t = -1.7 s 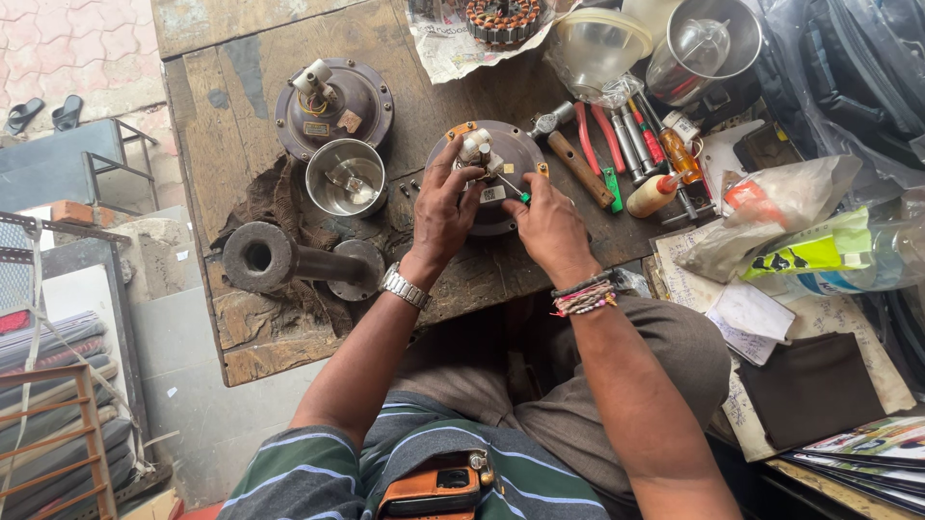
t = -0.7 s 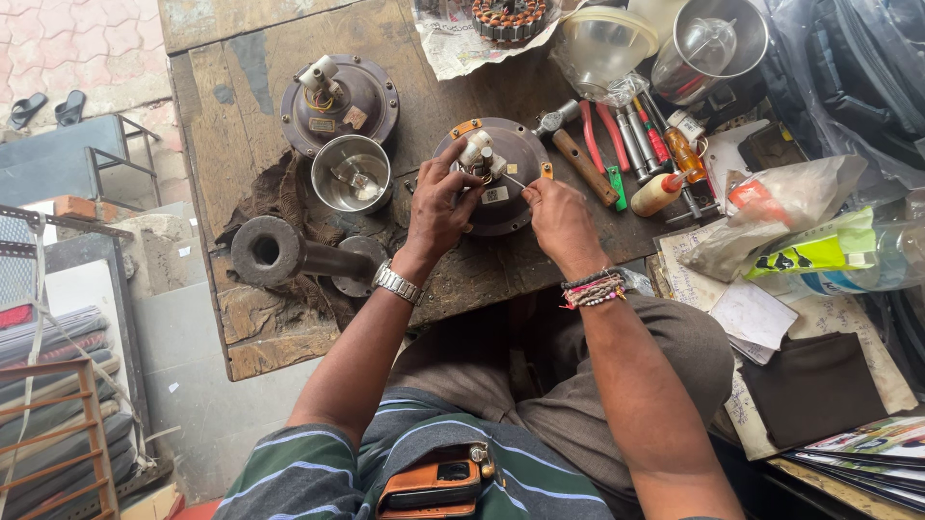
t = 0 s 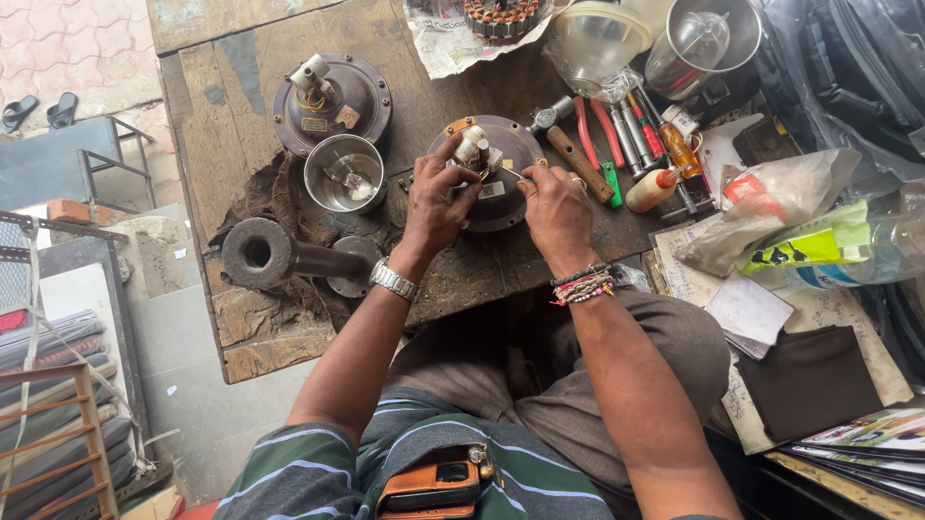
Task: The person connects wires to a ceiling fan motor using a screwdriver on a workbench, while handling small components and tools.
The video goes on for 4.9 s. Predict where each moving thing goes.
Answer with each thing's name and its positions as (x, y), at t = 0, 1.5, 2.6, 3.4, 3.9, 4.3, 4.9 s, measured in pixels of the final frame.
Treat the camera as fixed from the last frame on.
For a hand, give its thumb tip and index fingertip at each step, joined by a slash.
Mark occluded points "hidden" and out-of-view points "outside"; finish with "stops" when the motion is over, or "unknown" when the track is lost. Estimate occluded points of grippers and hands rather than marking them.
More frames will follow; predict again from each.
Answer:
right hand: (519, 181)/(526, 174) (522, 189)/(532, 177) (521, 181)/(519, 189) (518, 187)/(520, 191) (518, 192)/(517, 202) (517, 188)/(517, 197) (521, 184)/(514, 192)

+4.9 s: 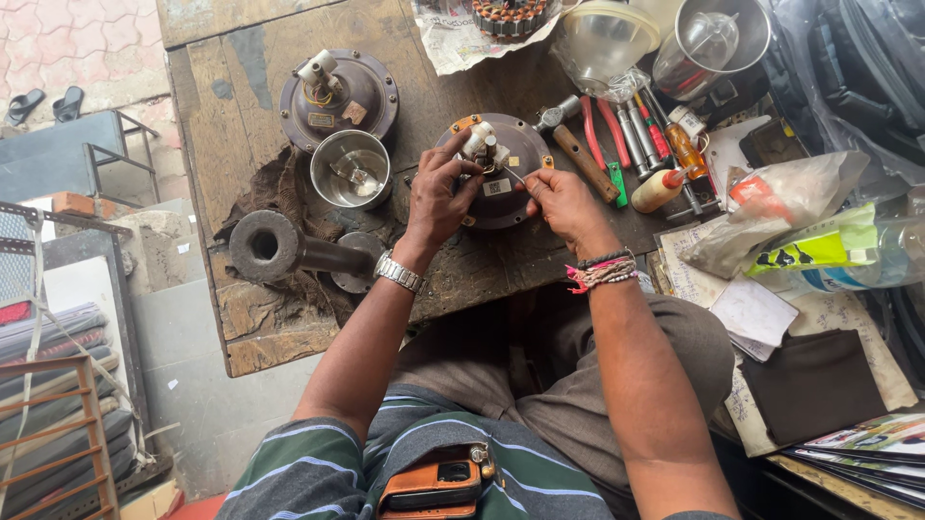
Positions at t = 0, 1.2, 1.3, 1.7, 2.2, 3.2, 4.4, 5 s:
right hand: (525, 179)/(518, 188) (527, 186)/(536, 177) (523, 185)/(539, 170) (520, 189)/(543, 173) stops

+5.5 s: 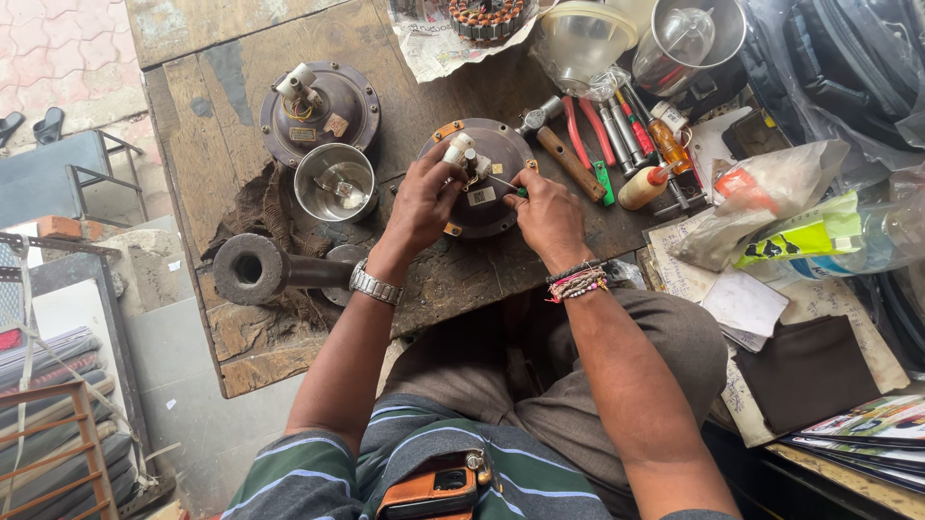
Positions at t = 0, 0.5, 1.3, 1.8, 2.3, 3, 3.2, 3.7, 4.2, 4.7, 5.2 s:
green-handled screwdriver: (515, 188) (514, 188) (525, 183) (516, 182) (517, 181) (514, 184) (518, 184) (518, 183) (517, 179) (512, 200) (496, 187)
left hand: (460, 184)/(462, 177) (447, 171)/(453, 167) (475, 189)/(476, 177) (474, 192)/(475, 187) (474, 191)/(471, 186) (474, 191)/(469, 186) (473, 192)/(469, 186) (445, 183)/(442, 176) (432, 188)/(430, 183) (471, 226)/(460, 223) (469, 226)/(460, 221)
right hand: (506, 196)/(518, 185) (506, 197)/(516, 186) (517, 191)/(529, 178) (512, 187)/(517, 187) (510, 188)/(521, 178) (508, 190)/(527, 180) (504, 195)/(531, 171) (511, 188)/(528, 180) (514, 185)/(526, 179) (510, 203)/(518, 197) (493, 188)/(490, 183)

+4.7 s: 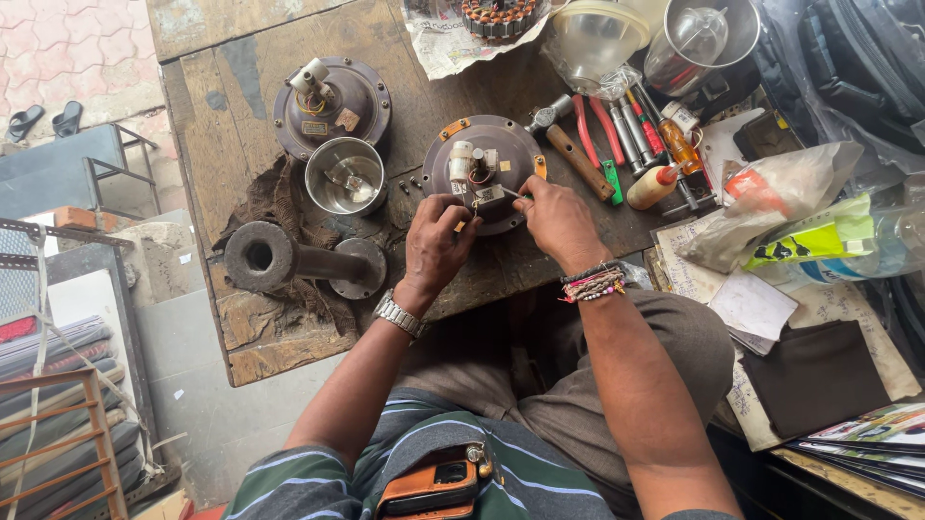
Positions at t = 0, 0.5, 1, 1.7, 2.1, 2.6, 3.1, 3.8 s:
green-handled screwdriver: (520, 196) (504, 183) (522, 184) (508, 189) (519, 173) (517, 192) (513, 191) (488, 204)
white cylindrical capacitor with wires: (460, 160) (464, 159) (463, 161) (461, 168) (468, 181) (460, 172) (462, 186) (507, 352)
left hand: (479, 221)/(467, 218) (476, 222)/(467, 216) (473, 221)/(463, 217) (480, 225)/(471, 221) (476, 244)/(470, 237) (479, 206)/(476, 191) (483, 218)/(473, 212) (496, 308)/(488, 309)
right hand: (518, 200)/(527, 194) (501, 184)/(498, 179) (512, 193)/(522, 180) (481, 194)/(484, 198) (500, 172)/(501, 177) (492, 195)/(493, 197) (487, 194)/(492, 192) (482, 203)/(482, 188)

